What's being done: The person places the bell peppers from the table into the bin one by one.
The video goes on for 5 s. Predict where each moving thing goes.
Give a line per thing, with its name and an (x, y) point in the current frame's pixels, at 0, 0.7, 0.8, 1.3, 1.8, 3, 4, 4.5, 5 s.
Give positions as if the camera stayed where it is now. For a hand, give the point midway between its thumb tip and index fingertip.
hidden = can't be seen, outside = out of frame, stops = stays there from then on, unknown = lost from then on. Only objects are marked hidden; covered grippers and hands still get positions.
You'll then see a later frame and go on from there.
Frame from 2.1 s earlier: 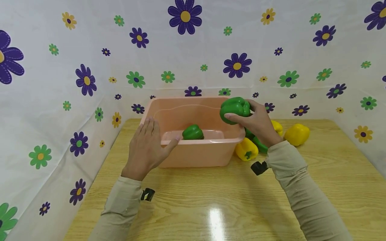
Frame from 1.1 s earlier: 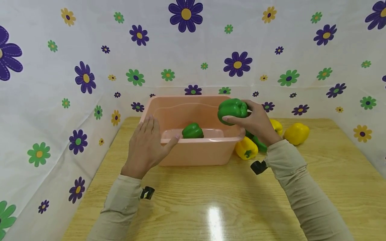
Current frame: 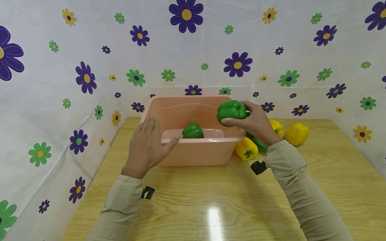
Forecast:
green bell pepper: (231, 113) (232, 115) (230, 116) (216, 138) stops
right hand: (219, 113) (220, 115) (220, 115) (222, 114) (224, 111) (242, 120) (234, 137) (232, 143) (230, 144)

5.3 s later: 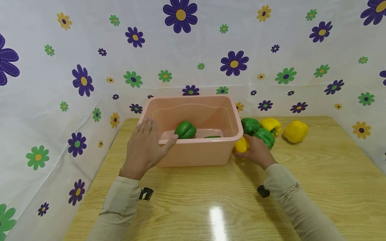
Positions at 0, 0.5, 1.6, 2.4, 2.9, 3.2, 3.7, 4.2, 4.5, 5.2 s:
yellow bell pepper: (242, 145) (241, 145) (244, 140) (254, 129) (258, 119) (259, 113) (256, 106) (251, 104) (246, 103) (240, 105)
right hand: (229, 143) (228, 143) (233, 139) (240, 125) (244, 114) (245, 108) (243, 101) (239, 99) (236, 98) (231, 101)

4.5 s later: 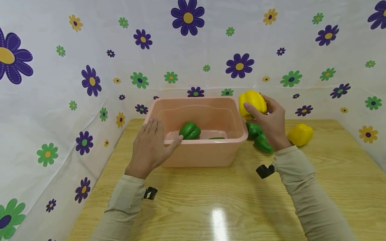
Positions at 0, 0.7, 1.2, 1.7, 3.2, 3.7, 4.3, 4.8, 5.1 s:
yellow bell pepper: (252, 105) (246, 106) (245, 106) (243, 107) (239, 108) (238, 109) stops
right hand: (242, 100) (236, 102) (236, 103) (234, 104) (229, 106) (228, 107) (227, 108) stops

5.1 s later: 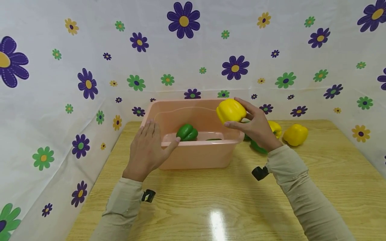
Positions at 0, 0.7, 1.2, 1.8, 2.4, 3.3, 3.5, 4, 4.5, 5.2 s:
yellow bell pepper: (231, 112) (193, 139) stops
right hand: (222, 111) (222, 118) (222, 118) (232, 110) (252, 111) (255, 132) (254, 134) (253, 136) stops

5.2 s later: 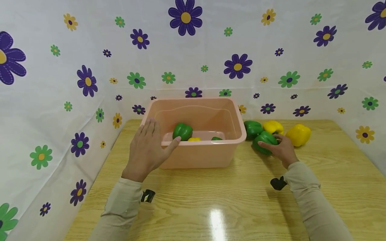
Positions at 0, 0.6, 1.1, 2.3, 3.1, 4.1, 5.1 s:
green bell pepper: (265, 143) (265, 144) (270, 137) (262, 118) (254, 109) (240, 109) (237, 110)
right hand: (255, 138) (256, 138) (260, 130) (255, 113) (248, 105) (236, 105) (232, 107)

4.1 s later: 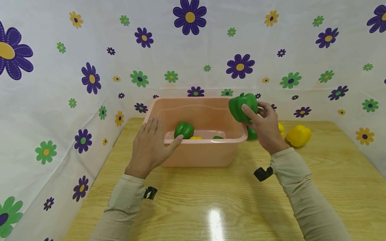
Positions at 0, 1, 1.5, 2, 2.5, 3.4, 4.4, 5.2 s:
green bell pepper: (243, 108) (239, 109) (239, 109) (237, 110) (236, 111) (234, 113) (218, 133) (218, 133)
right hand: (238, 105) (234, 106) (233, 107) (232, 107) (230, 109) (228, 111) (227, 115) (245, 101)

